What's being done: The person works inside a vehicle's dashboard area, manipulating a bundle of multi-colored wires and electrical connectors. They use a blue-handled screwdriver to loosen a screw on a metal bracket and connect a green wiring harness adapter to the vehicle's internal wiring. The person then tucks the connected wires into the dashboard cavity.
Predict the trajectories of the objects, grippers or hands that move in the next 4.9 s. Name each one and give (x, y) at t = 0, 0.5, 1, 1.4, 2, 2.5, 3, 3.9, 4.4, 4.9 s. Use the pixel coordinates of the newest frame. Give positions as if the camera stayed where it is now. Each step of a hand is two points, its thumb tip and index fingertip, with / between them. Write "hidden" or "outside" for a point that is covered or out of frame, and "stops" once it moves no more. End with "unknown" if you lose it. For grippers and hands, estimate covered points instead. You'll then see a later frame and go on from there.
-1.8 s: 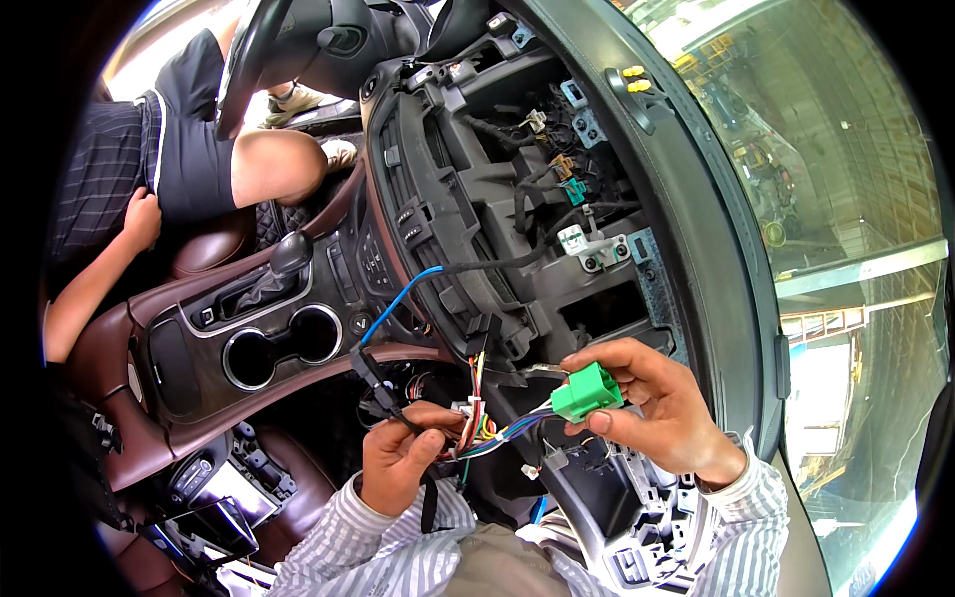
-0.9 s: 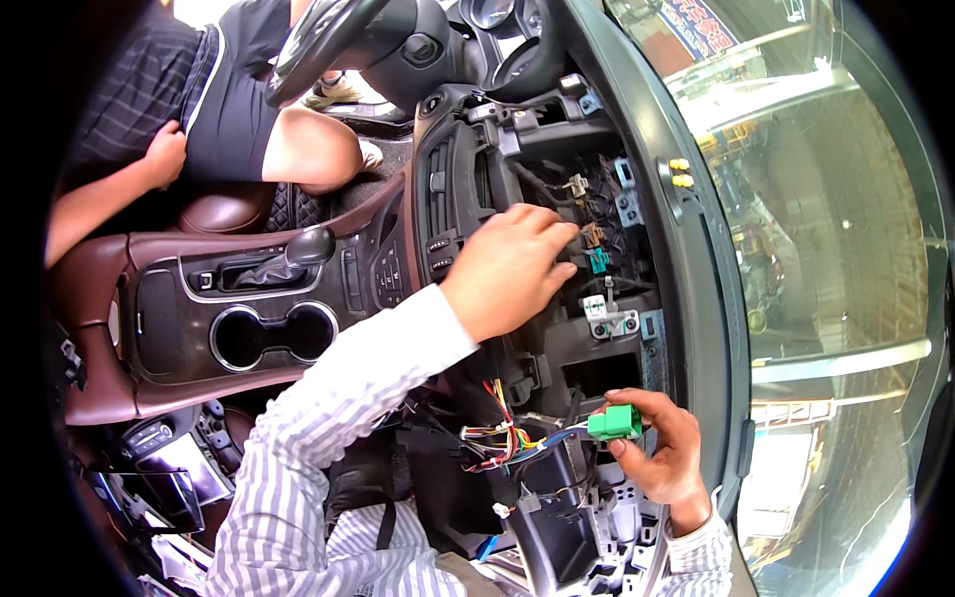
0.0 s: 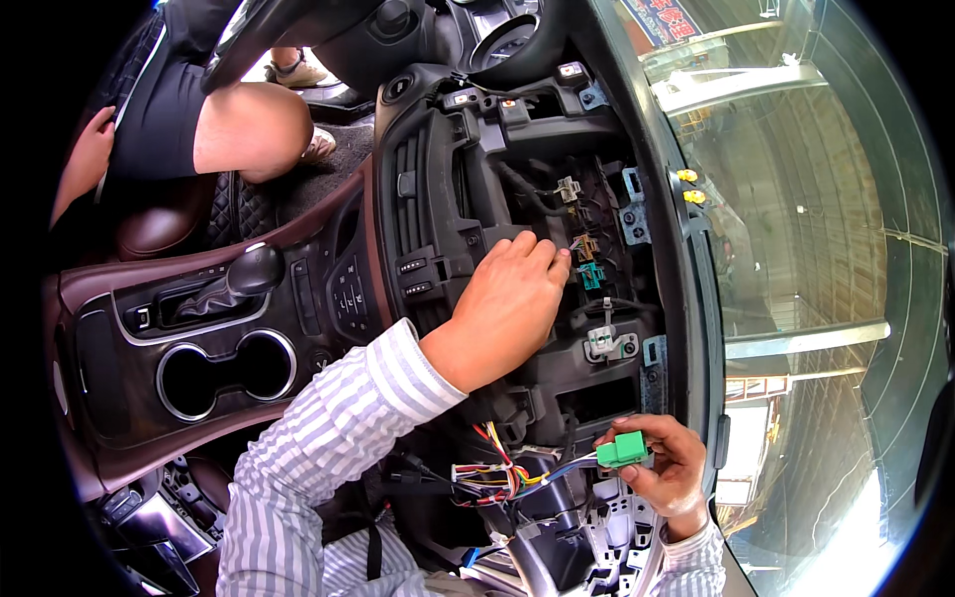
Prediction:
multi-colored wiring harness with green plug: (516, 479) (524, 485) (514, 497) (517, 499) (562, 493) (577, 492) (564, 505) (511, 535) (462, 577) (412, 479)
left hand: (548, 293)/(563, 257) (563, 378)/(575, 311) (581, 382)/(582, 343) (572, 375)/(570, 334) (541, 340)/(544, 310) (540, 287)/(544, 258) (574, 276)/(570, 258) (566, 259)/(564, 241) (570, 244)/(567, 226) unknown
right hand: (616, 469)/(618, 422) (618, 478)/(614, 433) (627, 471)/(626, 426) (627, 467)/(626, 420) (611, 478)/(610, 430) (608, 480)/(609, 429) (605, 474)/(604, 423) (549, 501)/(561, 462) (435, 560)/(450, 538) (399, 504)/(408, 494)

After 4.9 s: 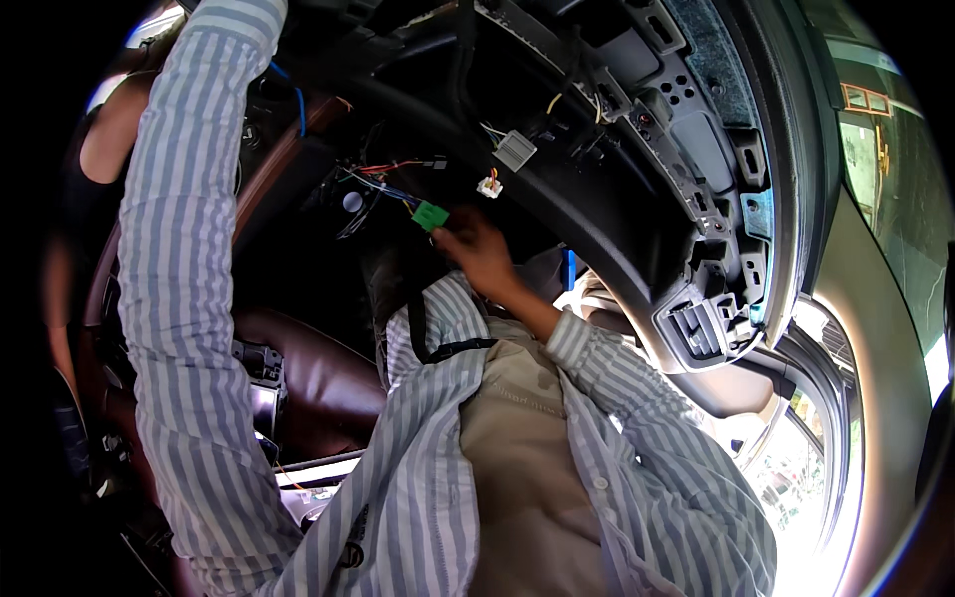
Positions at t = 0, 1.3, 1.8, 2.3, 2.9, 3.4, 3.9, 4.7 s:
multi-colored wiring harness with green plug: (395, 191) (338, 175) stops
right hand: (435, 239)/(449, 225) (742, 314)/(748, 211) unknown

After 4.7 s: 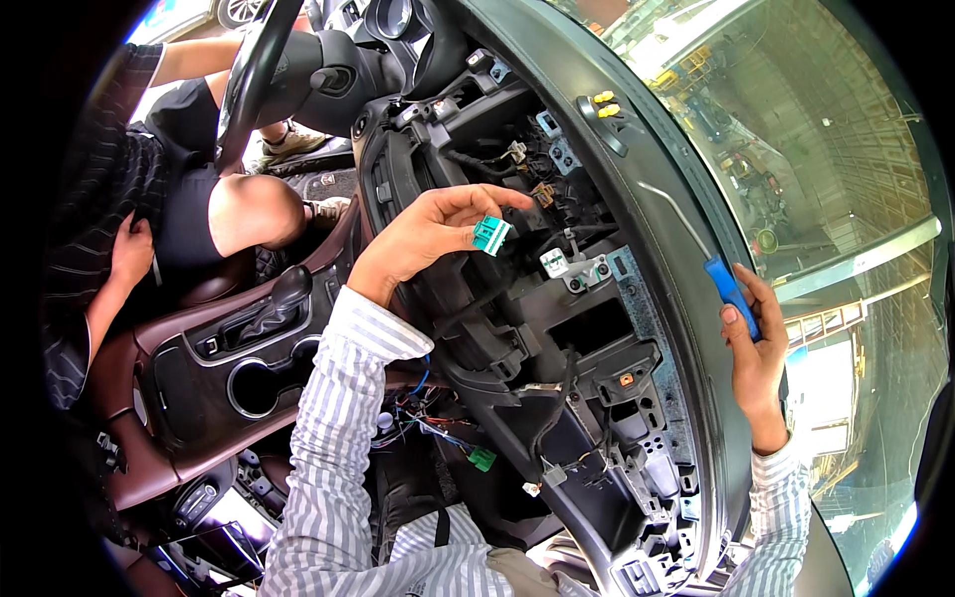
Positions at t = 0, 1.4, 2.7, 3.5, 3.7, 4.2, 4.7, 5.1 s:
multi-colored wiring harness with green plug: (430, 425) (430, 425) (438, 430) (410, 429) (409, 435) (411, 439) (368, 433) (348, 428)
teal electrical connector: (491, 234) (460, 231) hidden hidden (547, 242) stops
blue-handled pry screwdriver: (716, 269) (702, 308) stops
left hand: (493, 240)/(497, 233) (479, 228)/(482, 214) (454, 444)/(467, 417) (407, 430)/(409, 420) (411, 438)/(412, 429) (417, 441)/(416, 432) (361, 428)/(363, 413) (335, 412)/(339, 406)
right hand: (727, 307)/(737, 271) (707, 332)/(715, 313) (714, 307)/(717, 287) (710, 305)/(711, 289) (707, 313)/(711, 296) (705, 309)/(709, 291) (714, 302)/(717, 284) (714, 301)/(717, 283)

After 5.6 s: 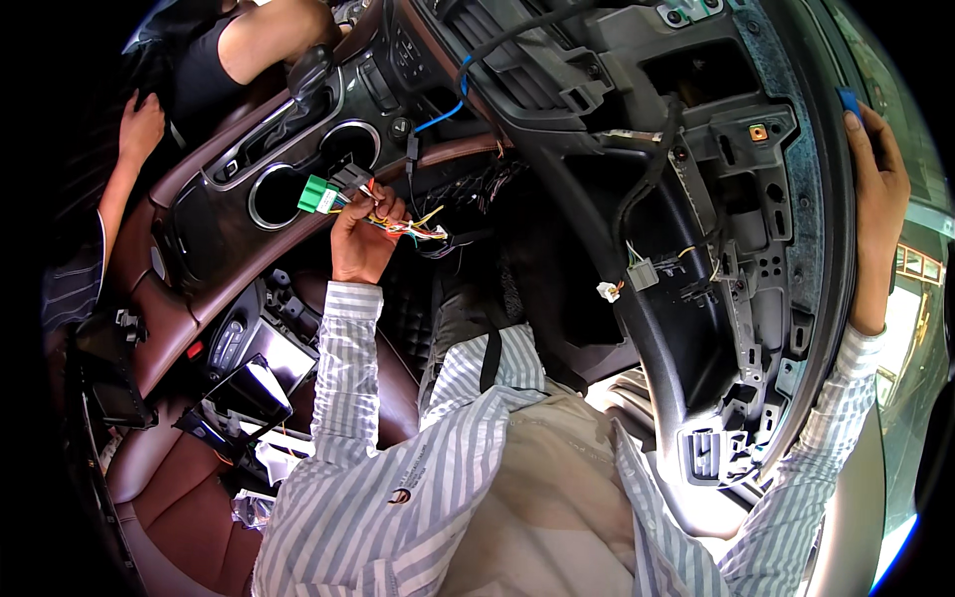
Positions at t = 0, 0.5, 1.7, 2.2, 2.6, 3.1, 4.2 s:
multi-colored wiring harness with green plug: (385, 221) (370, 225) (358, 264) (377, 259) (369, 265) (384, 264) (355, 252)
left hand: (366, 205)/(374, 201) (353, 206)/(361, 204) (347, 254)/(361, 250) (344, 251)/(371, 230) (351, 254)/(353, 222) (382, 254)/(396, 208) (376, 252)/(380, 213)
right hand: (849, 115)/(851, 101) (858, 129)/(865, 108) (438, 304)/(450, 214) (455, 284)/(463, 218) (452, 284)/(446, 227) (450, 283)/(442, 223) (422, 259)/(416, 224)

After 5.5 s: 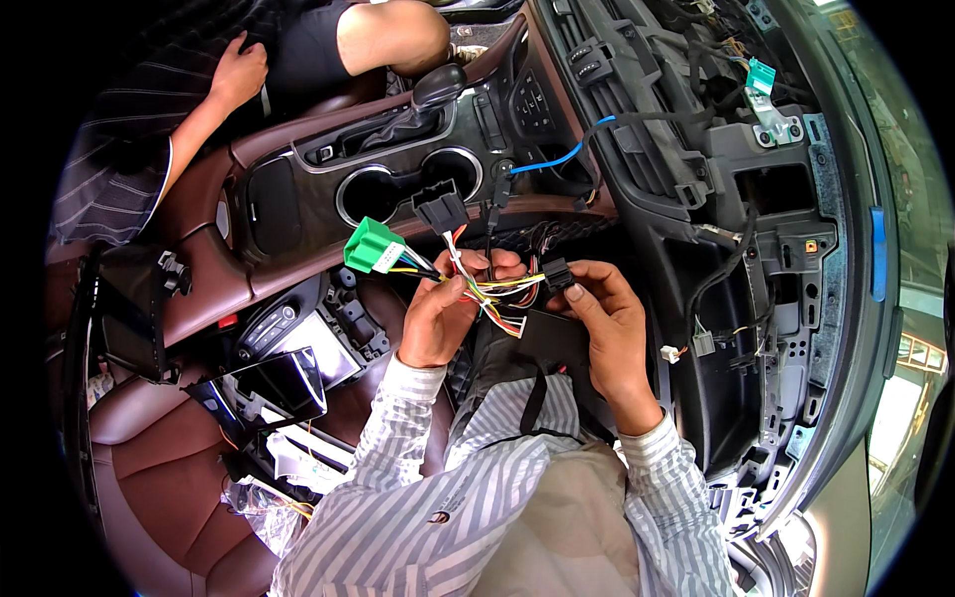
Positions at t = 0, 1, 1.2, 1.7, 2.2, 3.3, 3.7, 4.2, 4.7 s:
multi-colored wiring harness with green plug: (477, 290) (489, 283) (496, 290) (514, 303) (509, 295) (508, 294) (510, 292) (504, 276) (502, 273)
left hand: (448, 279)/(472, 258) (478, 292)/(495, 272) (490, 296)/(504, 284) (467, 294)/(515, 294) (501, 301)/(512, 289) (494, 300)/(511, 275) (497, 300)/(507, 283) (487, 278)/(499, 259) (486, 267)/(496, 264)
right hand: (570, 286)/(566, 270) (589, 283)/(584, 268) (593, 286)/(590, 269) (598, 293)/(596, 278) (592, 292)/(590, 275) (583, 290)/(582, 274) (568, 284)/(565, 270) (553, 269)/(550, 257) (558, 266)/(563, 258)

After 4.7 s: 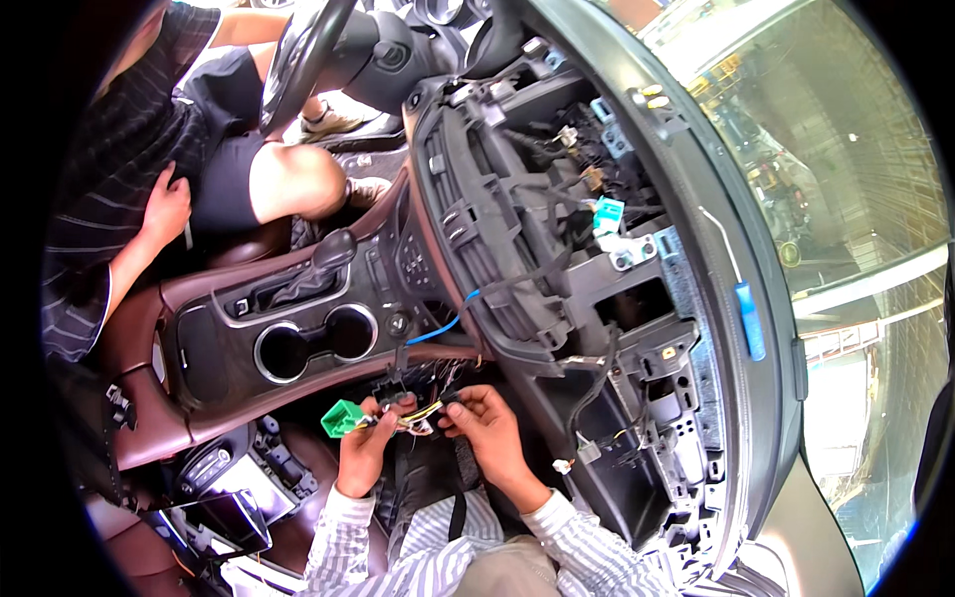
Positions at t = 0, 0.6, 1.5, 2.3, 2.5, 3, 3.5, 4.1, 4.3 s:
multi-colored wiring harness with green plug: (403, 418) (412, 418) (370, 398) (400, 379) (401, 379) (417, 379) stops
teal electrical connector: (607, 215) (607, 215) (607, 215) (607, 215) (607, 215) (597, 205) (576, 206) (603, 193) (602, 197)
left hand: (388, 414)/(397, 410) (393, 416)/(402, 396) (369, 391)/(368, 374) (396, 386)/(389, 363) (366, 391)/(359, 361) (580, 221)/(577, 194) (557, 216)/(558, 203) (587, 205)/(577, 193) (592, 208)/(580, 197)
right hand: (451, 406)/(454, 397) (459, 405)/(454, 390) (458, 452)/(454, 420) (759, 325)/(769, 296) (744, 321)/(758, 288) (738, 325)/(752, 286) (740, 335)/(755, 292) stops

